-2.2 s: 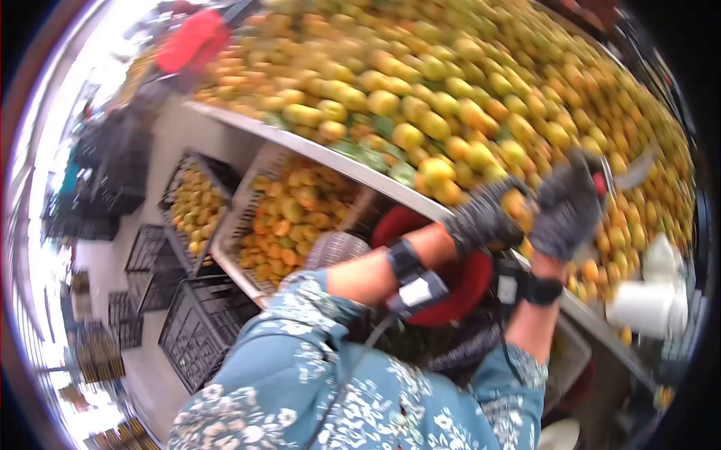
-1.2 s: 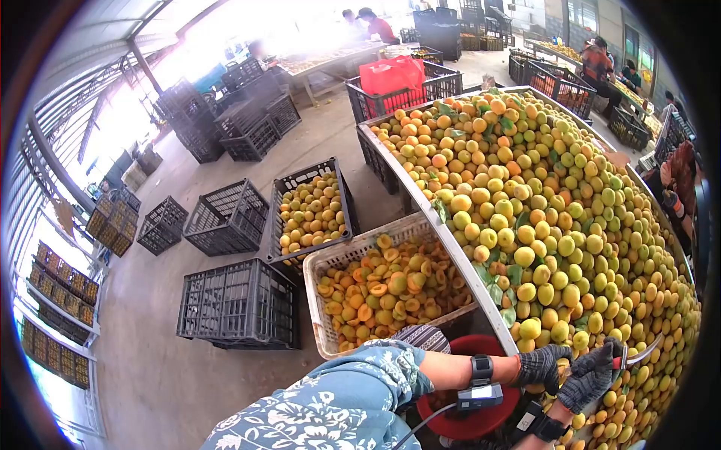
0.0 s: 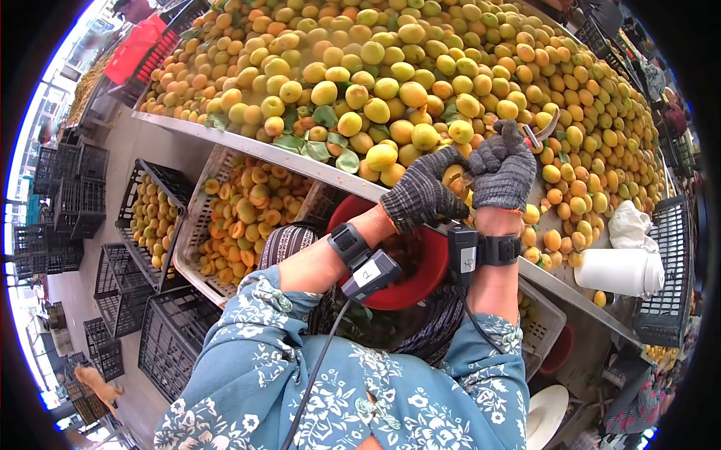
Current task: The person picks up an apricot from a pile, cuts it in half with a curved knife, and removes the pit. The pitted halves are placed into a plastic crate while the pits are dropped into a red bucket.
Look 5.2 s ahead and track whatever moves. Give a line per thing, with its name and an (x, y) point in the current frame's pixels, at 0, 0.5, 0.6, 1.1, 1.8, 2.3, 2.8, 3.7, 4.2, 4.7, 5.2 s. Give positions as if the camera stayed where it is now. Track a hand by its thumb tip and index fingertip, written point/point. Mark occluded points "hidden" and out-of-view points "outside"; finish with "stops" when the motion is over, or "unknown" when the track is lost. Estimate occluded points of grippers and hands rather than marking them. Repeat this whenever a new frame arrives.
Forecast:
curved knife with red handle: (535, 137) (530, 142) (529, 144) (550, 140) (460, 130) (457, 130) (470, 135) (525, 140) (520, 142) (473, 165) (461, 198)
yellow-orange apricot: (456, 180) (457, 179) (456, 178) (455, 170) hidden hidden hidden (412, 172) (252, 177) hidden hidden
left hand: (470, 210)/(472, 171) (471, 213)/(475, 168) (470, 214)/(474, 169) (468, 205)/(470, 162) (460, 173)/(454, 136) (454, 164)/(454, 135) (460, 166)/(458, 146) (418, 122)/(444, 150) (248, 176)/(249, 156) (325, 151)/(325, 141) (392, 171)/(390, 140)
right hand: (510, 122)/(501, 128) (509, 124)/(503, 132) (510, 124)/(504, 136) (521, 124)/(519, 131) (439, 144)/(438, 137) (443, 150)/(437, 138) (451, 158)/(446, 145) (503, 150)/(487, 134) (494, 151)/(486, 142) (452, 189)/(448, 182) (447, 230)/(442, 223)

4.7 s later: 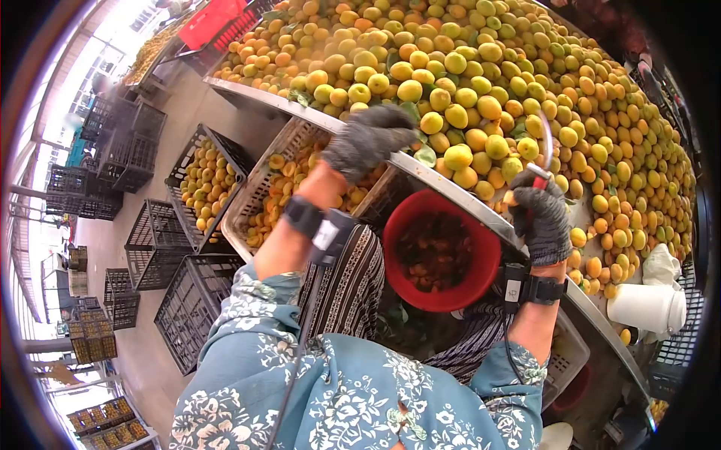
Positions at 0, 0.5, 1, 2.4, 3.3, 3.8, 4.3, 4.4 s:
curved knife with red handle: (542, 172) (530, 199) (526, 212) (551, 160) (506, 155) (510, 149) hidden hidden
yellow apricot: (458, 157) (464, 150) (462, 139) (497, 102) (484, 115) (492, 135) stops
left hand: (416, 136)/(416, 129) (467, 171)/(467, 143) (483, 165)/(468, 127) (515, 132)/(498, 85) (495, 128)/(496, 107) (504, 151)/(505, 128) (512, 137)/(507, 129) (510, 131)/(501, 128)
right hand: (522, 191)/(518, 185) (515, 226)/(510, 221) (511, 240)/(506, 234) (538, 165)/(534, 163) (503, 165)/(492, 171) (501, 162)/(490, 163) (495, 188)/(495, 168) (494, 191)/(493, 169)

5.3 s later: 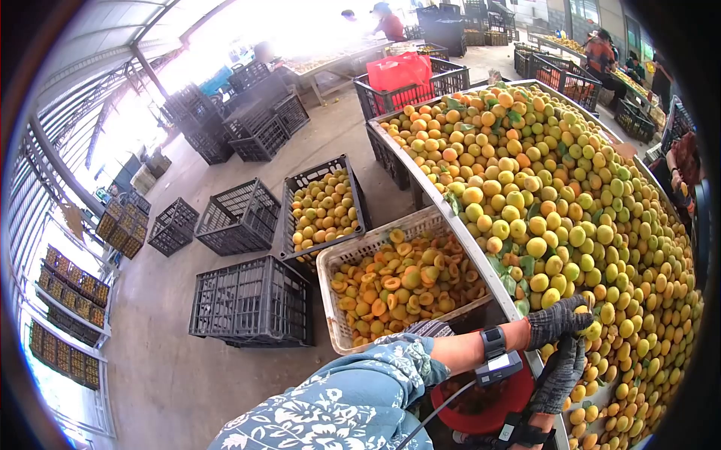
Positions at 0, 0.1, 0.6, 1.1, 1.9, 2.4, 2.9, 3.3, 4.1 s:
yellow apricot: (581, 313) (580, 312) (579, 308) (586, 324) (581, 311) (591, 327) (583, 323) (584, 311) (584, 314)
left hand: (593, 315)/(589, 316) (592, 314)/(587, 315) (592, 304)/(587, 306) (590, 303)/(598, 314) (594, 308)/(589, 308) (593, 315)/(596, 317) (591, 313)/(590, 316) (583, 284)/(591, 299) (586, 296)/(589, 308)

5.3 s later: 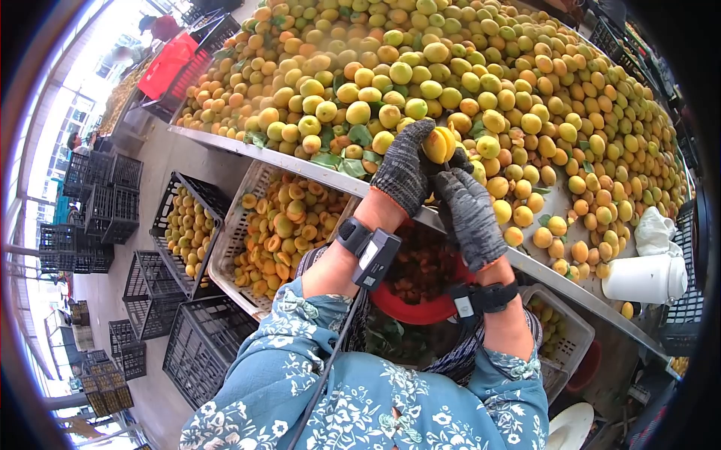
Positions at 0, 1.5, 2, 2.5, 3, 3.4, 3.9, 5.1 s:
curved knife with red handle: (447, 165) (516, 153) (494, 163) (477, 172) (474, 170) (470, 167) (467, 162) (472, 150)
yellow apricot: (439, 144) (476, 172) (458, 144) (449, 138) (448, 140) (451, 142) (450, 147) (459, 145)
left hand: (421, 122)/(434, 123) (470, 157)/(483, 152) (458, 144)/(469, 127) (456, 144)/(461, 125) (444, 134)/(458, 129) (446, 132)/(458, 127) (441, 130)/(457, 129) (438, 124)/(462, 129)
right hand: (444, 196)/(438, 177) (483, 176)/(481, 152) (499, 171)/(485, 170) (479, 184)/(466, 183) (476, 180)/(465, 178) (470, 172)/(461, 176) (459, 179)/(448, 174) (461, 170)/(455, 161)

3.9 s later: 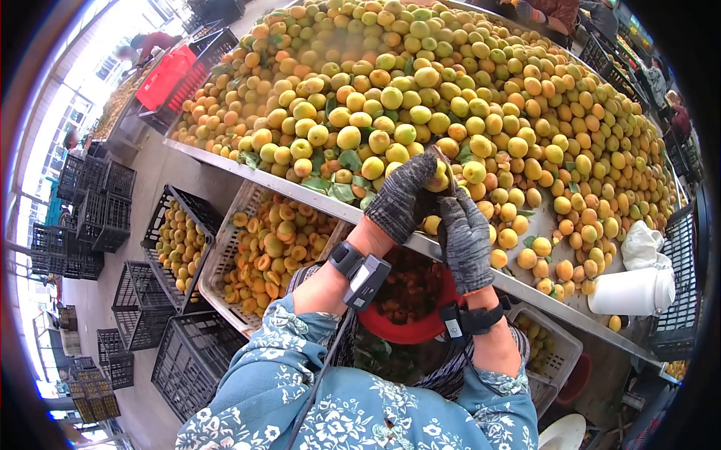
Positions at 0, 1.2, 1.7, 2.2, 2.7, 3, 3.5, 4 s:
yellow apricot: (436, 175) (444, 173) (443, 176) (436, 166) (445, 172) (431, 160) (443, 171) (442, 172)
left hand: (428, 159)/(443, 157) (425, 154)/(448, 158) (441, 179)/(447, 163) (418, 145)/(439, 154) (434, 163)/(443, 153) (419, 143)/(436, 149) (424, 153)/(450, 166) (435, 171)/(444, 153)
right hand: (444, 206)/(434, 201) (446, 198)/(441, 189) (438, 212)/(438, 199) (439, 203)/(436, 196) (443, 203)/(448, 187) (434, 222)/(435, 200) (442, 200)/(437, 190) (445, 213)/(440, 196)

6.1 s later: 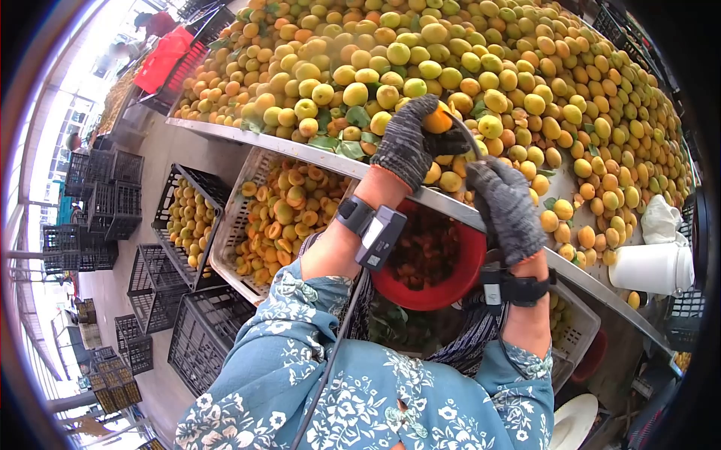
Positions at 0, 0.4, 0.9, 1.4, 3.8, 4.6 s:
curved knife with red handle: (477, 157) (512, 131) (529, 135) (562, 144) (479, 155) (586, 150)
yellow apricot: (436, 117) (479, 151) (485, 160) (482, 158) (444, 179) (478, 193)
left hand: (426, 101)/(441, 107) (473, 128)/(491, 140) (485, 140)/(496, 154) (480, 152)/(492, 130) (459, 163)/(464, 122) (487, 175)/(496, 177)
right hand: (470, 173)/(470, 165) (489, 154)/(495, 129) (496, 157)/(491, 135) (541, 149)/(522, 123) (452, 175)/(452, 156) (564, 138)/(546, 126)

